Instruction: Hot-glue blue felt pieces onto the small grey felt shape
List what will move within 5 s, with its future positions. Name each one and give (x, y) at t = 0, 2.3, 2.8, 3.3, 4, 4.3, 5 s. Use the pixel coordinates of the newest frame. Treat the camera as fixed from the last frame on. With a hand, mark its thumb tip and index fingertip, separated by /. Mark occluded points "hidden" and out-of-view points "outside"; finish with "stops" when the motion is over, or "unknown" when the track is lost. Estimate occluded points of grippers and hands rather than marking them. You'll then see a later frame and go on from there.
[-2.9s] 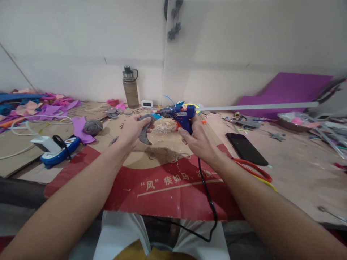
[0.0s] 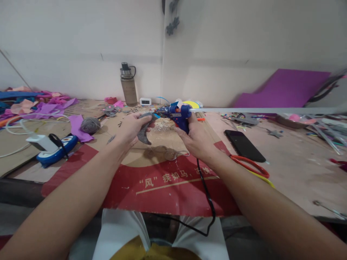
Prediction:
grey crescent with blue tip: (143, 131) (138, 124) (148, 132) (155, 135) stops
blue hot glue gun: (180, 116) (180, 134) (180, 134) hidden hidden hidden hidden
grey yarn strand: (164, 155) (150, 152) (170, 145) (175, 149) (174, 150) (174, 151) (178, 151)
left hand: (153, 117)/(153, 118) (144, 110)/(142, 109) (158, 118)/(154, 114) (166, 120)/(162, 119) (167, 119)/(162, 121) (165, 119)/(161, 121) (161, 117)/(159, 120)
right hand: (176, 127)/(177, 106) (159, 151)/(158, 152) (168, 117)/(169, 122) (169, 120)/(169, 122) (168, 120)/(168, 123) (168, 121)/(168, 123) (168, 119)/(170, 124)

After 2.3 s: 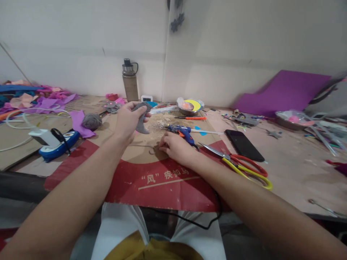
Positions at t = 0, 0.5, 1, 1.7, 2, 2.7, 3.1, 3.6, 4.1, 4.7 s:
grey crescent with blue tip: (140, 121) (151, 130) (158, 132) (157, 134) (157, 134) (156, 133) (158, 133) (160, 136) (163, 136) (164, 136)
grey yarn strand: (152, 149) (173, 142) (178, 146) (177, 148) (177, 148) (181, 148) (183, 148) stops
left hand: (147, 107)/(145, 107) (162, 115)/(157, 111) (170, 118)/(165, 116) (170, 117)/(165, 118) (169, 117)/(164, 119) (164, 114)/(162, 117) (166, 115)/(164, 118) (165, 117)/(162, 120) (170, 117)/(168, 119) (171, 118)/(166, 122)
right hand: (161, 148)/(160, 149) (172, 115)/(172, 120) (172, 117)/(172, 120) (170, 118)/(170, 121) (171, 119)/(171, 120) (171, 117)/(173, 122) (171, 117)/(173, 124) (172, 118)/(174, 123) (174, 118)/(176, 123) (171, 120)/(174, 123)

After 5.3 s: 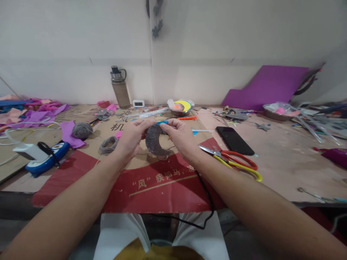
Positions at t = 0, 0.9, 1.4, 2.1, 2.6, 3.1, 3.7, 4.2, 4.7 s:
grey crescent with blue tip: (153, 141) (155, 142) (157, 141) (155, 141) (156, 140) (157, 137) (150, 132) (132, 120) (125, 115)
blue hot glue gun: hidden hidden hidden hidden hidden hidden hidden (164, 129) (173, 132)
grey yarn strand: (171, 149) (172, 149) (172, 150) (171, 150) (170, 154) (169, 154) (173, 145) (147, 144) (151, 138)
left hand: (155, 120)/(155, 126) (160, 124)/(159, 130) (156, 119)/(158, 127) (160, 124)/(157, 128) (158, 124)/(156, 126) (158, 123)/(156, 126) (149, 118)/(148, 118) (131, 109)/(128, 110) (133, 115)/(130, 113)
right hand: (159, 123)/(163, 128) (160, 125)/(164, 130) (162, 124)/(165, 130) (161, 121)/(165, 128) (162, 123)/(163, 126) (161, 123)/(162, 127) (163, 121)/(164, 127) (165, 134)/(165, 139) (176, 137)/(182, 139)

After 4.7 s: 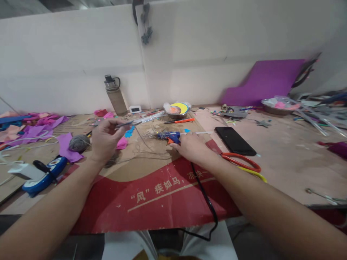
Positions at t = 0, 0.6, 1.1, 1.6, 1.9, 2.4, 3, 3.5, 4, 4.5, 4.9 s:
grey crescent with blue tip: (119, 126) (114, 125) (110, 123) (111, 125) (111, 124) (110, 124) (127, 141) (130, 141) (130, 141) (113, 128) (108, 124)
blue hot glue gun: (171, 137) (175, 118) (168, 124) (164, 129) (165, 128) (167, 125) (168, 125) (165, 125) (165, 125) (168, 124) (166, 127)
grey yarn strand: (147, 148) (147, 153) (148, 156) stops
left hand: (128, 126)/(124, 124) (129, 145)/(130, 142) (126, 144)/(127, 140) (127, 146)/(129, 140) (126, 145)/(128, 139) (125, 142)/(125, 139) (124, 127)/(123, 131) (128, 129)/(128, 133) (129, 129)/(128, 134) (127, 143)/(129, 139) (125, 143)/(129, 137)
right hand: (174, 143)/(181, 144) (178, 134)/(178, 130) (169, 140)/(167, 129) (167, 143)/(162, 131) (168, 142)/(164, 130) (169, 140)/(166, 131) (165, 140)/(164, 131) (163, 141)/(161, 134) (164, 142)/(162, 135) (167, 139)/(167, 133) (165, 143)/(162, 129)

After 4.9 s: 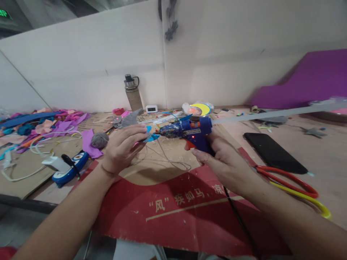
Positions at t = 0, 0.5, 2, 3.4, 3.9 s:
grey crescent with blue tip: (130, 123) (134, 134) (132, 126) (128, 126) (128, 126)
blue hot glue gun: (192, 130) hidden (197, 129) (188, 137) (189, 135)
left hand: (145, 143)/(150, 137) (144, 135)/(141, 133) (146, 139)/(149, 134) (145, 140)/(149, 136) (145, 140)/(151, 137)

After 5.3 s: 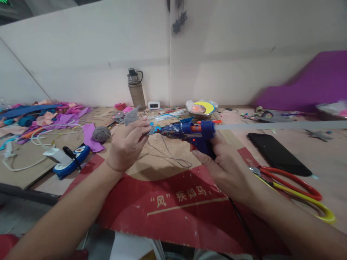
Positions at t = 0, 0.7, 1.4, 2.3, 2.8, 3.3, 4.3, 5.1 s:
grey crescent with blue tip: (131, 120) (135, 128) (152, 138) (147, 125) (137, 125) (135, 127) (136, 131) (134, 130)
blue hot glue gun: (194, 133) (206, 122) (194, 137) stops
grey yarn strand: (172, 158) (171, 153) (169, 151) (179, 156) (169, 154) (165, 154) stops
left hand: (147, 134)/(152, 131) (144, 127)/(145, 125) (156, 127)/(153, 129) (158, 150)/(167, 148) (155, 147)/(165, 142) (156, 146)/(165, 143) (157, 145)/(161, 145) (157, 144)/(167, 137)
right hand: (193, 148)/(186, 131) (201, 137)/(202, 131) (185, 126)/(185, 127) (174, 137)/(177, 145) (175, 140)/(172, 143) (172, 146)/(167, 149) (170, 148)/(165, 148) (169, 148)/(165, 150)

